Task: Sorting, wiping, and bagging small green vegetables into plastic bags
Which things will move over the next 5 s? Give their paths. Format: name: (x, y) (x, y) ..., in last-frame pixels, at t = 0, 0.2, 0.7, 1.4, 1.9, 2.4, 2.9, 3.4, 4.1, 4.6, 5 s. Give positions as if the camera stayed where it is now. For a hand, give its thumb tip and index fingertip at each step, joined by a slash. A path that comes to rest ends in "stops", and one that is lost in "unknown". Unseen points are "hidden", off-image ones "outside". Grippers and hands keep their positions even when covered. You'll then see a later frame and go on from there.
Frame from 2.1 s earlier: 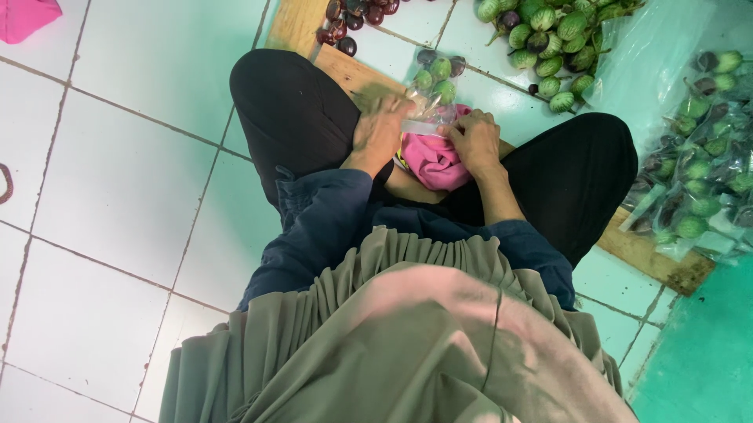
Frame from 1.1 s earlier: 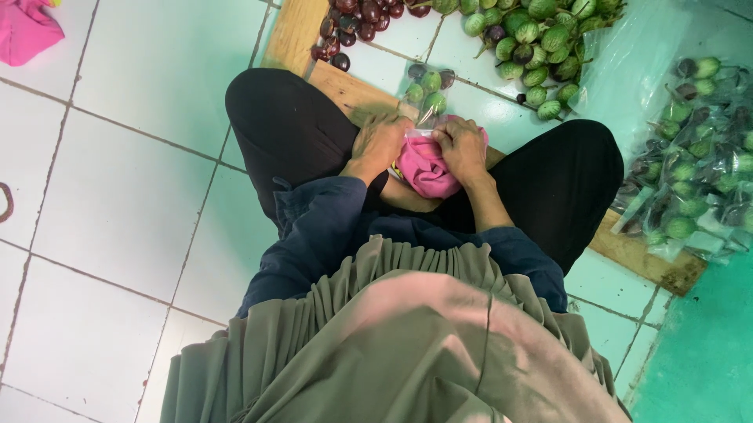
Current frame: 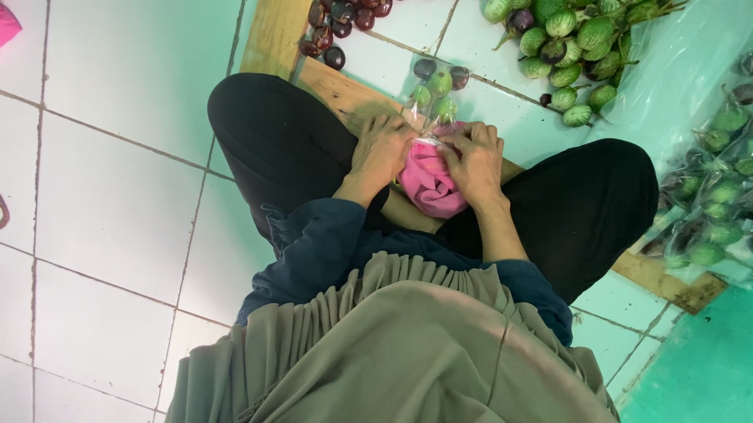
clear bag of green eggplants and dark seeds: (434, 98) (434, 98) (434, 99) (435, 94) (437, 93) (445, 126) (576, 145) (652, 175) (750, 85) (748, 85) outside
left hand: (412, 142)/(412, 141) (406, 133)/(410, 130) (416, 142)/(419, 132) (408, 133)/(419, 122) (423, 131)/(418, 128) (461, 122)/(465, 98) (555, 126)/(564, 141) (676, 170)/(657, 158) outside/(738, 60) outside outside
right hand: (439, 149)/(443, 145) (443, 140)/(447, 143) (443, 132)/(452, 137) (443, 126)/(446, 134) (441, 134)/(449, 122) (467, 128)/(468, 135) (650, 182)/(633, 182) (734, 206)/(719, 214) outside outside outside

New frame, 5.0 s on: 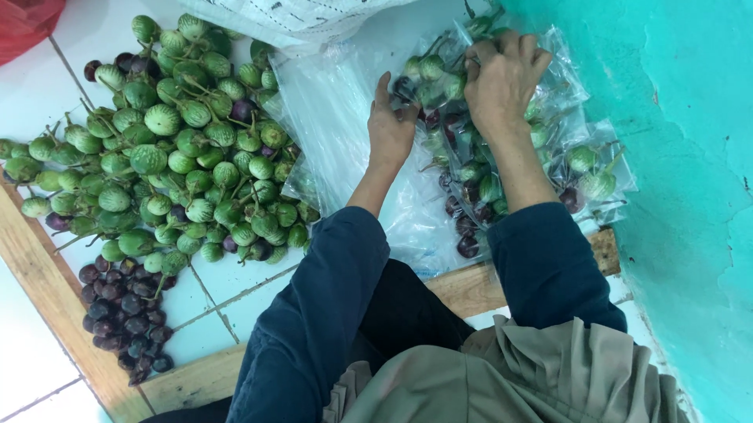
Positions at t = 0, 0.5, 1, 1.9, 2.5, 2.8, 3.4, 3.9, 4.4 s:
pink wiping cloth: (298, 364) (298, 364) (298, 364) (306, 366) (315, 372) (320, 373) (277, 420) (313, 372) (308, 380)
dark brown round seed: (162, 363) (162, 363) (162, 363) (162, 363) (162, 363) (162, 363) (162, 363) (191, 332) (187, 374)
left hand: (414, 104)/(386, 73) (400, 114)/(389, 86) (272, 264)/(267, 248) (226, 351)/(226, 351) (247, 348)/(250, 345) (264, 350)/(251, 349) (160, 370)/(153, 370) (187, 344)/(179, 346) (186, 371)/(185, 354)
right hand: (471, 62)/(473, 52) (413, 109)/(410, 97) (308, 257)/(301, 250) (304, 336)/(299, 320) (312, 345)/(309, 331) (316, 342)/(313, 334) (258, 373)/(257, 372) (310, 343)/(300, 338) (302, 354)/(296, 347)

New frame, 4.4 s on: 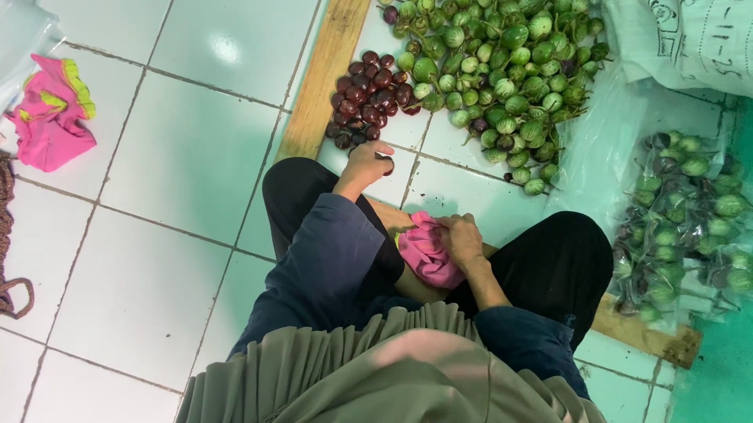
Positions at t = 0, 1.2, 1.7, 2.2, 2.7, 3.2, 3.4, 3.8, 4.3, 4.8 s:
pink wiping cloth: (428, 250) (450, 225) (436, 236) (433, 240) (437, 238) (431, 245) (434, 240) (434, 242) (432, 242) (429, 247)
dark brown round seed: (387, 166) (441, 185) (441, 190) (441, 195) (441, 200) (441, 201) (441, 201) hidden hidden hidden
left hand: (386, 163)/(390, 154) (440, 179)/(443, 180) (443, 185)/(445, 190) (430, 187)/(431, 186) (443, 196)/(443, 195) (434, 202)/(434, 196) (442, 197)/(442, 194) (433, 187)/(433, 185) (439, 194)/(442, 195) (431, 192)/(433, 193)
right hand: (442, 230)/(436, 224) (470, 175)/(476, 161) (441, 190)/(449, 180) (426, 204)/(435, 173) (445, 187)/(444, 188) (439, 202)/(438, 189) (445, 192)/(446, 192) (432, 200)/(439, 174) (438, 195)/(444, 194) (428, 207)/(432, 185)

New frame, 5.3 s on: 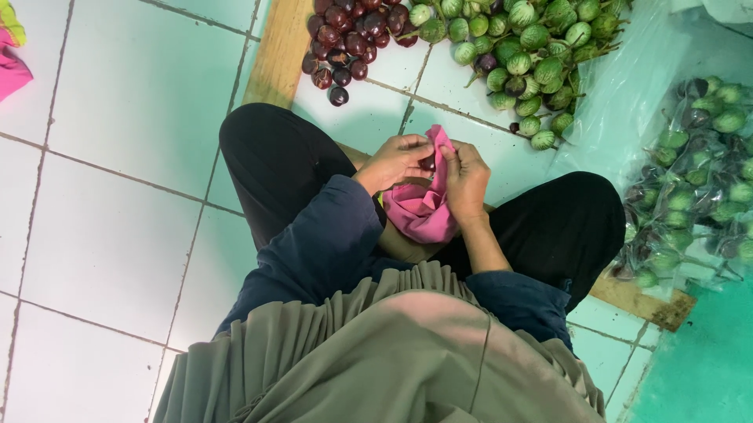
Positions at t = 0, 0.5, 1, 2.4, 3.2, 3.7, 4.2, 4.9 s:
pink wiping cloth: (421, 209) (419, 212) (418, 211) (440, 219) (444, 208) stops
dark brown round seed: (427, 160) hidden hidden (447, 122) stops
clear plastic bag: hidden hidden hidden hidden (601, 85) (596, 80) (585, 53) (425, 142)
left hand: (434, 148)/(436, 148) (432, 148)/(440, 145) (423, 136)/(429, 137) (450, 122)/(445, 119) (585, 119)/(577, 102) (555, 105)/(556, 103) (521, 45)/(531, 47) (366, 136)/(381, 134)
right hand: (442, 146)/(443, 145) (428, 156)/(435, 143) (430, 153)/(437, 132) (453, 178)/(445, 174) (436, 169)/(436, 165) (435, 161)/(435, 170) (428, 163)/(430, 173) (466, 136)/(496, 123)

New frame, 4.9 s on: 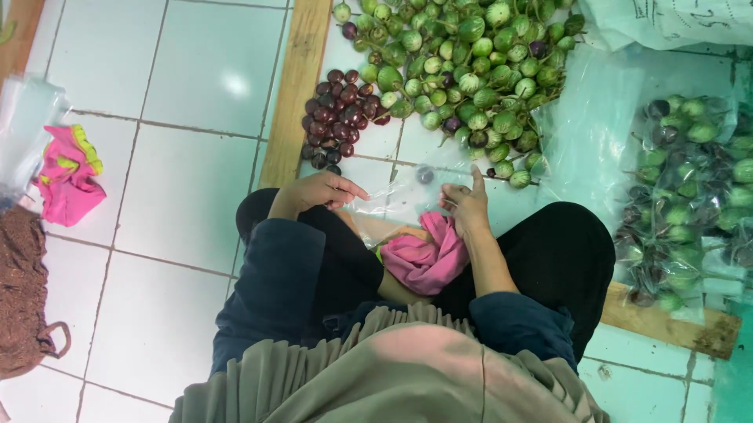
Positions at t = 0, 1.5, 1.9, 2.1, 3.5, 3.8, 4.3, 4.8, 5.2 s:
dark brown round seed: (425, 175) (452, 162) (443, 168) (438, 172) (431, 184) (417, 191) (409, 190) (402, 189) (402, 189)
clear plastic bag: (406, 197) (398, 202) (398, 202) (399, 202) (397, 205) (398, 212) (404, 195) (388, 134) (386, 134)
left hand: (349, 200)/(363, 196) (398, 184)/(394, 177) (403, 191)/(401, 183) (405, 193)/(403, 186) (407, 195)/(405, 187) (416, 203)/(415, 191) (406, 178)/(408, 176) (371, 123)/(367, 114) (338, 177)/(337, 174)
right hand: (445, 186)/(474, 171) (454, 166)/(464, 148) (444, 173)/(446, 155) (438, 174)/(434, 155) (433, 184)/(435, 170) (419, 192)/(422, 181) (447, 174)/(446, 169) (431, 229)/(438, 216) (426, 237)/(429, 220)

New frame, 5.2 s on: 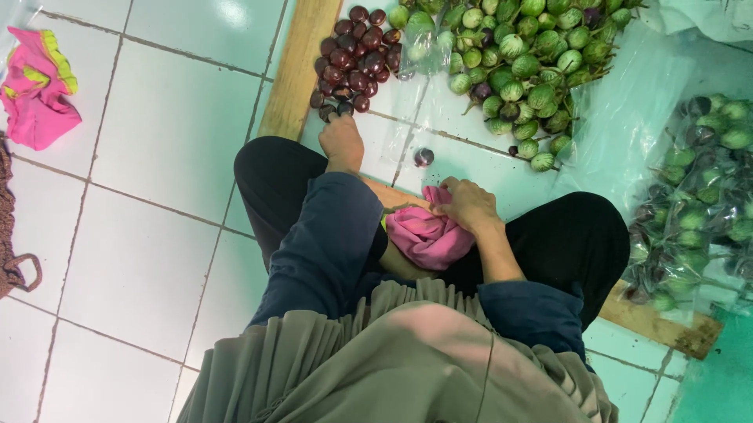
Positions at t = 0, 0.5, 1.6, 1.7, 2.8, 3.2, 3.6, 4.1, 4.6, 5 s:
pink wiping cloth: (429, 233) (431, 219) (425, 222) (424, 223) (429, 222) (420, 226) (427, 223) (419, 228) (420, 225) (424, 217)
dark brown round seed: (345, 110) hidden hidden (434, 167) (436, 173) (430, 177) (432, 168) stops
left hand: (347, 131)/(347, 128) (424, 151)/(424, 149) (431, 168)/(436, 166) (429, 166)/(436, 164) (437, 178)/(441, 164) (429, 178)/(436, 169) (432, 173)/(438, 161) (433, 176)/(434, 173) (432, 173)/(438, 158) (435, 179)/(439, 160)
right hand: (439, 208)/(443, 190) (450, 178)/(457, 166) (429, 180)/(444, 162) (436, 178)/(450, 174) (464, 164)/(461, 154) (437, 178)/(438, 173) (458, 167)/(456, 172) (422, 186)/(433, 164) (437, 179)/(447, 156) (456, 169)/(460, 176)

